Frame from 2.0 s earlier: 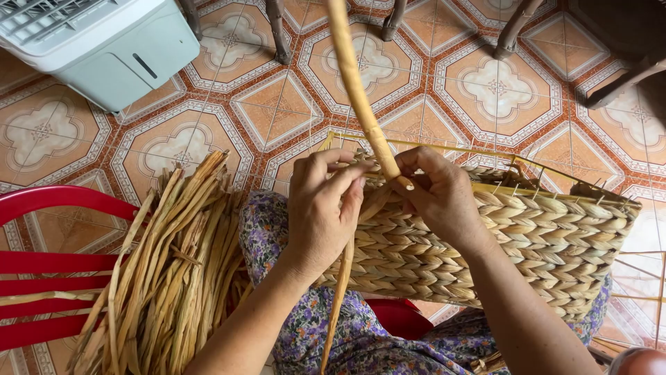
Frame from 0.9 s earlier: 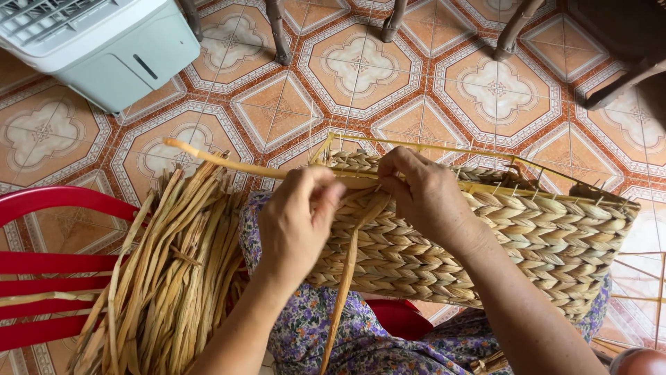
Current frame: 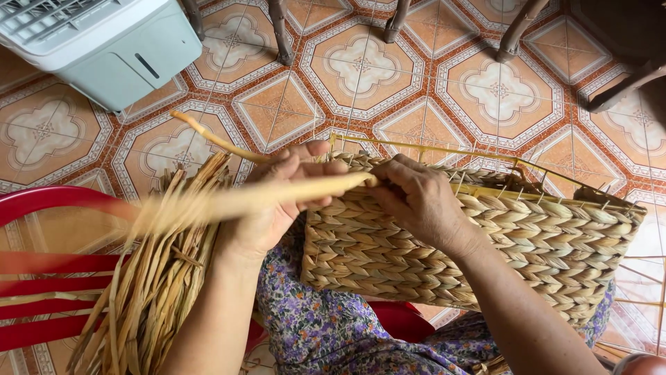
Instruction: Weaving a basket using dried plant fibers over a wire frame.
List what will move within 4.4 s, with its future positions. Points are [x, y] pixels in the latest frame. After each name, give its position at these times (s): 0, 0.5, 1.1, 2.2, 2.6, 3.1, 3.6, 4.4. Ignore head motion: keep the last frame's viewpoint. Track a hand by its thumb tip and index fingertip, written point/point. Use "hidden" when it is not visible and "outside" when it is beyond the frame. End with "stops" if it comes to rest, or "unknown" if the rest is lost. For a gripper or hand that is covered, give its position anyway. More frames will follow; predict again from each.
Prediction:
woven basket on yellow wire frame: [470, 234] [471, 235] [472, 235] [473, 240] [466, 236] [468, 235] [469, 236] [456, 233]
dried plant fiber strand: [234, 148] [352, 212] [346, 217] [216, 173] [203, 192] [345, 194] [298, 261] [314, 190]
dried plant fiber strand: [239, 200] [196, 127] [248, 183] [210, 203] [209, 216] [308, 157] [274, 175] [185, 219]
left hand: [303, 152]/[325, 148] [343, 183]/[340, 186] [333, 189]/[322, 175] [323, 183]/[324, 183] [338, 178]/[320, 155] [355, 175]/[360, 166] [317, 186]/[304, 177] [306, 201]/[304, 191]
right hand: [374, 188]/[376, 177] [377, 184]/[381, 172] [367, 193]/[361, 174] [350, 191]/[351, 180] [356, 188]/[358, 178] [372, 180]/[370, 172] [350, 189]/[348, 170] [343, 182]/[348, 152]

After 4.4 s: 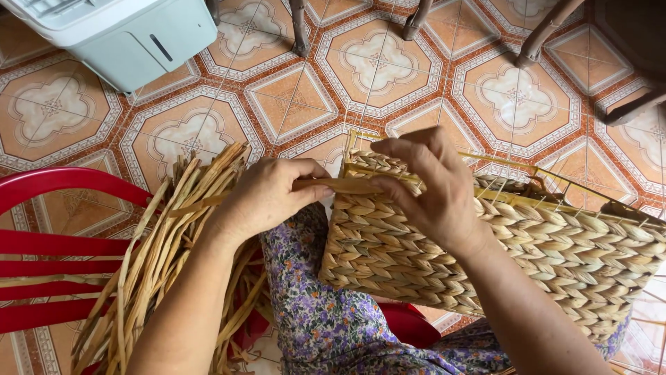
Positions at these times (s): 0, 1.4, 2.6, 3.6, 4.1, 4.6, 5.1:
woven basket on yellow wire frame: [489, 242] [485, 235] [480, 236] [484, 243] [482, 247] [482, 249] [469, 242]
dried plant fiber strand: [338, 185] [303, 199] [334, 179] [259, 170] [254, 190] [245, 218] [237, 216]
dried plant fiber strand: [203, 205] [328, 230] [328, 256] stops
left hand: [328, 196]/[326, 185] [352, 176]/[351, 169] [333, 173]/[336, 169] [176, 164]/[191, 166] [315, 171]/[331, 181] [307, 180]/[316, 186] [304, 178]/[310, 182]
right hand: [372, 180]/[380, 149] [367, 158]/[356, 156] [384, 169]/[369, 166] [367, 158]/[358, 159] [486, 252]/[473, 247] [452, 294]/[479, 265] [448, 285]/[480, 255]

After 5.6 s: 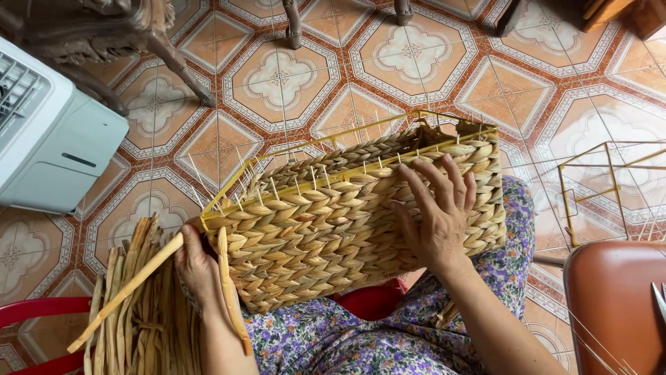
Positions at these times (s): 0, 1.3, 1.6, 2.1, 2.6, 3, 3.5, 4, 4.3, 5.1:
woven basket on yellow wire frame: [354, 214] [346, 218] [367, 205] [324, 240] [324, 255] [343, 254] [345, 257] [346, 258] stops
dried plant fiber strand: [133, 284] [217, 219] [195, 218] [100, 214] [348, 235] [387, 260] [532, 238] [391, 262] [406, 254] hidden
dried plant fiber strand: [229, 292] hidden hidden [107, 272] [353, 311] [389, 321] [404, 328] [430, 326] [439, 306] [447, 255]
left hand: [184, 228]/[204, 227] [207, 217]/[210, 210] [228, 217]/[234, 213] [161, 211]/[175, 200] [230, 298]/[183, 280] [221, 308]/[203, 281] [472, 258]/[462, 237] [410, 277]/[406, 259] [409, 311]/[403, 254] [451, 273]/[438, 269]
right hand: [395, 200]/[405, 166] [212, 195]/[204, 191] [201, 218]/[207, 205] [200, 221]/[206, 230] [452, 232]/[448, 239] [457, 253]/[461, 231] [495, 246]/[494, 234] [469, 254]/[474, 248] [478, 245]/[481, 224] [455, 255]/[458, 245]

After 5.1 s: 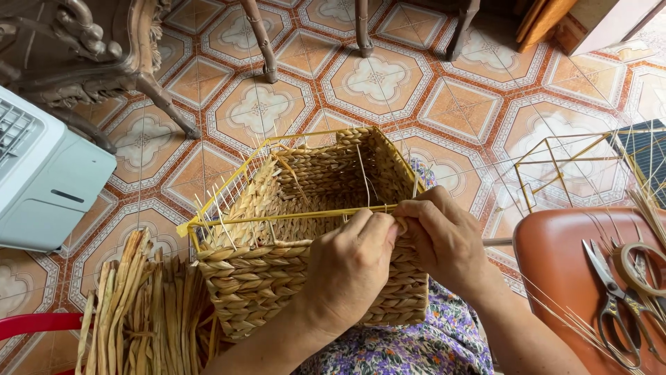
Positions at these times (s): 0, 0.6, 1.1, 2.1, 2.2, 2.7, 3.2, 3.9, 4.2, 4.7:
dried plant fiber strand: hidden hidden [376, 249] [376, 216] [392, 200] [342, 227] [331, 227] [334, 251] [335, 267] [343, 265]
dried plant fiber strand: [401, 224] [434, 260] [295, 237] [317, 289] [319, 301] [335, 286] [364, 233] [317, 221] [320, 221] [323, 211]
left hand: [398, 230]/[388, 229] [381, 217]/[376, 194] [366, 241]/[349, 211] [370, 213]/[378, 193] [378, 223]/[377, 215] [332, 232]/[321, 239] [340, 256]/[349, 224] [333, 250]/[314, 238] [343, 233]/[332, 214] [331, 240]/[312, 221]
right hand: [402, 217]/[402, 207] [410, 214]/[414, 204] [392, 226]/[386, 212] [396, 216]/[396, 204] [402, 214]/[402, 201] [380, 214]/[383, 212] [398, 220]/[391, 209] [362, 224]/[363, 206] [362, 223]/[361, 211] [368, 217]/[371, 201]

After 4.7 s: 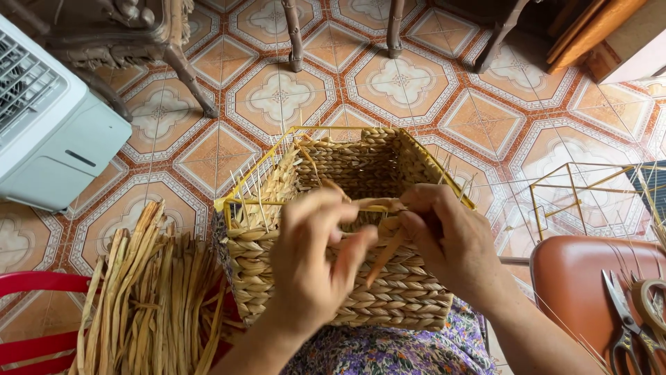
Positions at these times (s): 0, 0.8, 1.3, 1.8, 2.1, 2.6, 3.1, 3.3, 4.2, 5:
dried plant fiber strand: [384, 258] [376, 258] [393, 241] [378, 253] [378, 253] [378, 253] [375, 266] [374, 271] [371, 263] [374, 268]
dried plant fiber strand: [359, 203] [372, 227] [379, 238] [385, 193] [310, 178] [351, 225] [360, 272] [420, 287] [398, 230] [411, 251]
left hand: [369, 233]/[351, 212] [387, 235]/[382, 224] [398, 234]/[391, 219] [373, 233]/[365, 216] [365, 222]/[369, 197] [344, 228]/[344, 203] [375, 273]/[374, 258] [366, 224]/[369, 210] [388, 230]/[387, 227] [400, 240]/[387, 229]
right hand: [405, 215]/[410, 199] [474, 136]/[465, 130] [392, 218]/[383, 223] [367, 185]/[372, 185] [328, 188]/[317, 183] [456, 85]/[434, 94] [378, 269]/[375, 242] [393, 268]/[396, 251] [405, 242]/[412, 229] [419, 197]/[404, 189]

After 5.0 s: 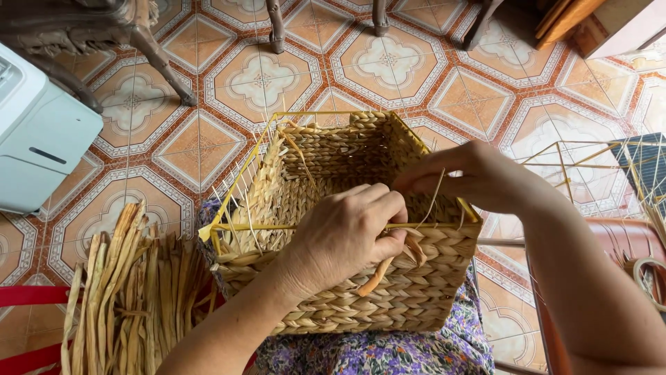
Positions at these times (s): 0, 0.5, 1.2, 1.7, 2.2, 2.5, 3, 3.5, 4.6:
woven basket on yellow wire frame: [341, 223] [340, 217] [349, 216] [347, 222] [355, 216] [353, 215] [354, 215] [355, 218] [349, 224]
dried plant fiber strand: [378, 274] [376, 264] [401, 205] [395, 207] [399, 208] [404, 205] [414, 219] hidden [425, 197]
left hand: [401, 237]/[388, 226] [400, 227]/[389, 210] [385, 250]/[398, 235] [373, 247]/[375, 234] [386, 251]/[398, 232] [398, 246]/[413, 220] [415, 249]/[417, 231] [429, 242]/[421, 233] [399, 247]/[395, 223]
right hand: [420, 189]/[403, 180] [402, 224]/[395, 219] [402, 190]/[404, 188] [396, 190]/[387, 188] [399, 203]/[387, 200] [412, 207]/[397, 201] [406, 219]/[399, 212] [421, 217]/[411, 219] [424, 262]/[430, 252]

